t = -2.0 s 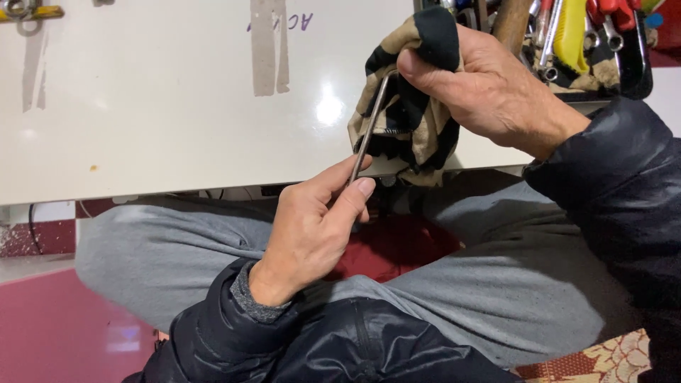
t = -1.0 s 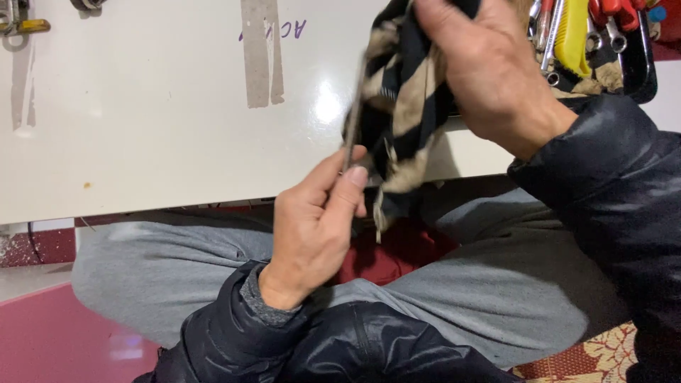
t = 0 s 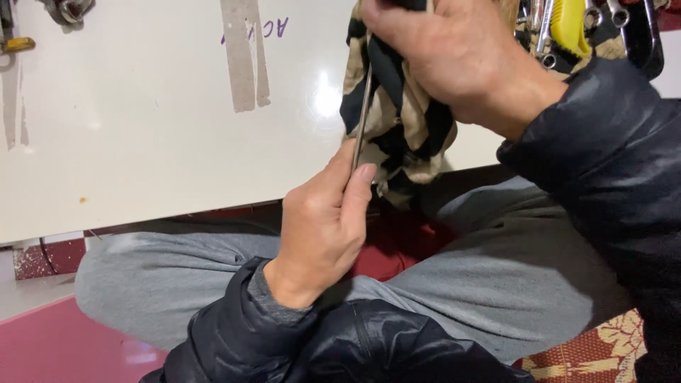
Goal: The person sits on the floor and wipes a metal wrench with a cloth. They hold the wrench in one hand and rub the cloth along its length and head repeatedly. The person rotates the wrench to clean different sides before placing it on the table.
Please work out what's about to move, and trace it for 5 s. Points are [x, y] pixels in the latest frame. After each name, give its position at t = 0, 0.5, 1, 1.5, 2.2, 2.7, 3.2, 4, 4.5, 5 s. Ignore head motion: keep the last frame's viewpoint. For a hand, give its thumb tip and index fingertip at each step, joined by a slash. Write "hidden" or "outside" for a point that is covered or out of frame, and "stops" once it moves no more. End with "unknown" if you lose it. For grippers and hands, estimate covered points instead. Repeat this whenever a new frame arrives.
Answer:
metal offset ring wrench: [362, 126] [357, 127] [339, 123] [354, 128] [349, 84] [351, 72] [298, 91] [300, 95] [283, 132] [288, 126]
black and beige striped cloth: [402, 106] [397, 91] [386, 72] [416, 74] [364, 73] [366, 85] [338, 69] [341, 29] [342, 5] [322, 25]
left hand: [364, 171]/[361, 132] [355, 179]/[360, 148] [326, 171]/[353, 154] [346, 175]/[365, 154] [348, 127]/[358, 156] [347, 122]/[346, 168] [331, 96]/[311, 67] [268, 171]/[269, 129] [292, 156]/[298, 119] [290, 162]/[297, 123]
right hand: [362, 2]/[359, 14] [356, 17]/[365, 10] outside outside/[379, 11] [345, 17]/[354, 43] [339, 35]/[365, 72] [373, 67]/[340, 65] [341, 16]/[351, 28] [308, 69]/[314, 69] [299, 96]/[301, 91]

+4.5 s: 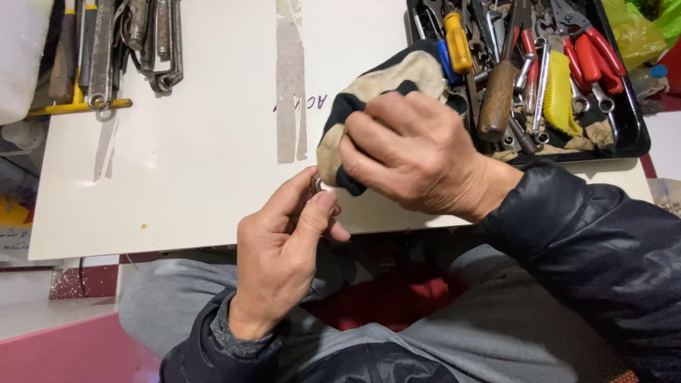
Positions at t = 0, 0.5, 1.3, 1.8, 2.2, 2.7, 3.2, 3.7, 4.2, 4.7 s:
metal offset ring wrench: [322, 181] [325, 176] [329, 171] [391, 199] [342, 173] [368, 183] [353, 174] [370, 192] [364, 184] [361, 185]
black and beige striped cloth: [372, 101] [358, 112] [386, 129] [423, 155] [422, 150] [433, 149] [434, 112] [412, 140] [415, 105] [414, 134]
left hand: [327, 199]/[332, 171] [324, 204]/[331, 175] [297, 210]/[318, 202] [394, 242]/[374, 213] [304, 206]/[317, 190] [352, 222]/[352, 192] [326, 206]/[344, 187] [348, 212]/[367, 192] [338, 210]/[367, 197] [332, 210]/[358, 201]
right hand: [347, 139]/[349, 138] [339, 157]/[339, 152] [371, 104]/[353, 72] [382, 115]/[399, 106] [385, 127]/[394, 123] [405, 117]/[409, 108] [445, 28]/[431, 35] [391, 74]/[382, 83] [437, 35]/[403, 54] [422, 107]/[421, 115]

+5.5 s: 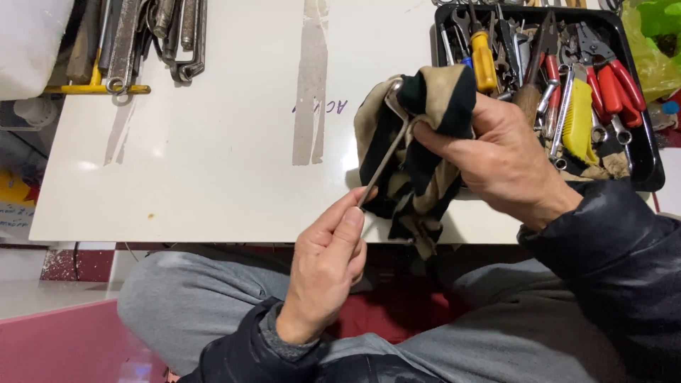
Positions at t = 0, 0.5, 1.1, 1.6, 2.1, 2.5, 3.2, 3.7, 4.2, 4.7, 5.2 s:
metal offset ring wrench: [378, 173] [380, 178] [381, 180] [396, 191] [398, 199] [404, 197] [389, 200] [395, 195] [390, 192] stops
black and beige striped cloth: [417, 154] [426, 155] [439, 132] [438, 155] [457, 167] [451, 164] [446, 170] [443, 159] [431, 157] [419, 154] [427, 172]
left hand: [354, 214]/[369, 186] [357, 211]/[372, 186] [354, 209]/[381, 196] [368, 218]/[398, 210] [369, 222]/[390, 218] [380, 225]/[403, 225] [376, 220]/[397, 250] [387, 221]/[405, 255] [379, 213]/[396, 250] stops
right hand: [423, 132]/[409, 111] [429, 125]/[423, 114] [447, 112]/[411, 76] [452, 104]/[436, 62] [444, 149]/[421, 123] [468, 103]/[440, 88] [440, 99]/[430, 94] [431, 99]/[423, 89] [429, 118]/[420, 124] [432, 100]/[423, 88] [418, 108]/[423, 123]

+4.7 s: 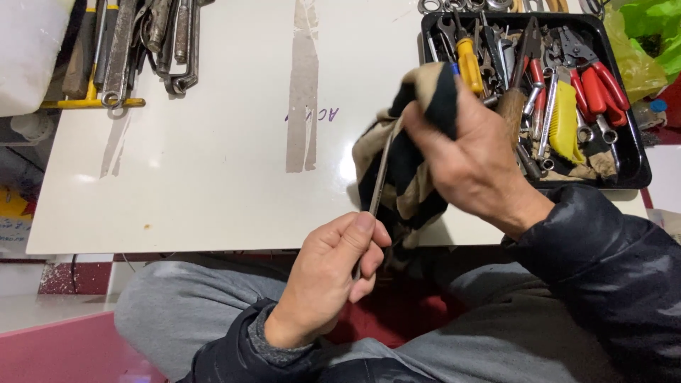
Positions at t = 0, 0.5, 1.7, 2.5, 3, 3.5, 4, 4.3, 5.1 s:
metal offset ring wrench: [377, 195] [381, 192] [378, 192] [358, 190] [376, 195] [377, 182] [322, 159] [298, 153] [389, 127]
black and beige striped cloth: [406, 160] [415, 176] [411, 155] [391, 150] [423, 165] [431, 175] [417, 178] [415, 186] [408, 167]
left hand: [369, 218]/[387, 248] [372, 218]/[388, 249] [370, 220]/[374, 230] [355, 207]/[358, 210] [367, 214]/[363, 235] [355, 203]/[356, 205] [326, 163]/[339, 144] [331, 150]/[366, 149] [376, 158]/[381, 214]
right hand: [416, 107]/[408, 95] [403, 115]/[409, 129] [430, 117]/[394, 87] [379, 137]/[387, 99] [410, 114]/[413, 108] [418, 119]/[411, 116] [410, 125]/[399, 119] [392, 148]/[383, 144] [393, 137]/[390, 121]

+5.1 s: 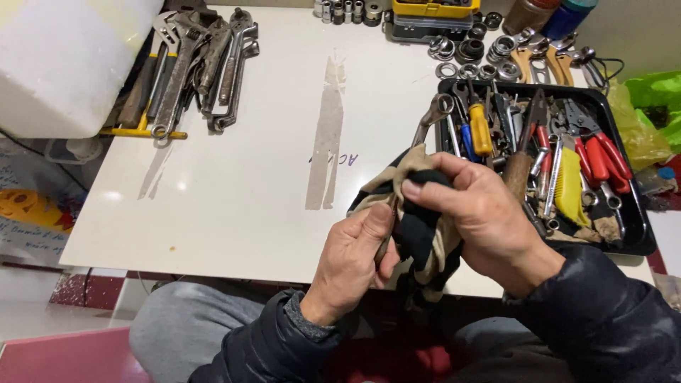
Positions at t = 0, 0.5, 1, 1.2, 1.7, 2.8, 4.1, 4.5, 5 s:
metal offset ring wrench: [402, 181] [418, 164] [429, 174] [426, 191] [432, 171] [425, 189] [420, 206] [411, 201] [377, 209]
black and beige striped cloth: [417, 218] [427, 226] [443, 216] [451, 207] [445, 210] [460, 203] [483, 199] [484, 204] [478, 223]
left hand: [388, 207]/[390, 259] [385, 191]/[395, 229] [392, 198]/[402, 248] [396, 208]/[404, 259] [397, 192]/[408, 247] [410, 225]/[426, 255] [402, 231]/[394, 268] [396, 225]/[387, 244] [358, 229]/[354, 240]
right hand: [405, 190]/[404, 175] [417, 185]/[408, 185] [436, 173]/[426, 167] [459, 154]/[450, 145] [437, 163]/[430, 160] [463, 146]/[453, 136] [471, 155]/[467, 147] [489, 133]/[479, 152] [460, 199]/[447, 198]

